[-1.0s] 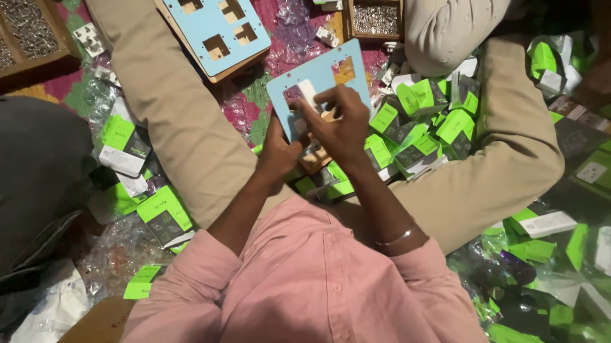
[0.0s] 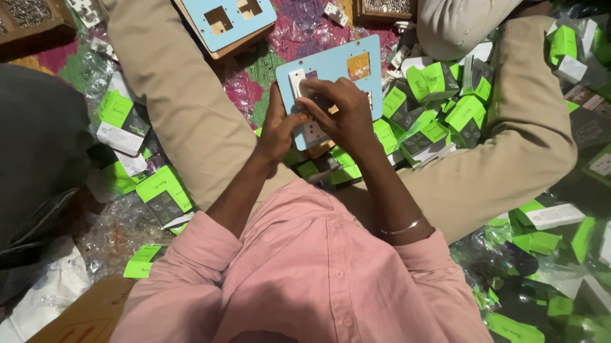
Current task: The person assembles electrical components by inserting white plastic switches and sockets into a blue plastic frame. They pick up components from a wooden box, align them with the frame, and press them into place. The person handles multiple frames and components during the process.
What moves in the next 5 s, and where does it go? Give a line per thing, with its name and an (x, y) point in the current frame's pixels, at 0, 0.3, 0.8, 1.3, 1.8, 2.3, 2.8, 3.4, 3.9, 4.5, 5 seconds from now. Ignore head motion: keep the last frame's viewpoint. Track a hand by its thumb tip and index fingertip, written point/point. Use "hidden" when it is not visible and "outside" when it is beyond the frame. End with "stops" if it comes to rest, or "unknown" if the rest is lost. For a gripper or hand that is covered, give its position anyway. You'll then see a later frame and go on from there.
light blue switchboard frame with socket: (329, 92) (328, 103) (328, 103) (329, 103) (327, 104) (318, 102) (294, 117) (296, 127) (324, 127) (333, 128) (335, 132)
white rectangular switch: (299, 87) (298, 87) (297, 87) (296, 87) (295, 88) (285, 86) (253, 111) (259, 122) (296, 111) (312, 114) (314, 115)
small metal screw: hidden hidden hidden hidden hidden hidden hidden hidden (316, 81) (311, 99) hidden
left hand: (301, 116)/(294, 76) (289, 91)/(297, 76) (291, 92)/(299, 79) (296, 104)/(299, 82) (296, 105)/(295, 79) (286, 102)/(285, 79) (259, 127)/(253, 107) (265, 137)/(261, 121) (297, 127)/(297, 109) (311, 128)/(313, 105) (312, 130)/(309, 95)
right hand: (301, 104)/(305, 84) (299, 104)/(303, 83) (307, 108)/(300, 83) (306, 112)/(302, 84) (306, 110)/(300, 85) (300, 105)/(295, 79) outside outside (324, 87)/(326, 78) (318, 105)/(319, 96) (318, 105)/(326, 84)

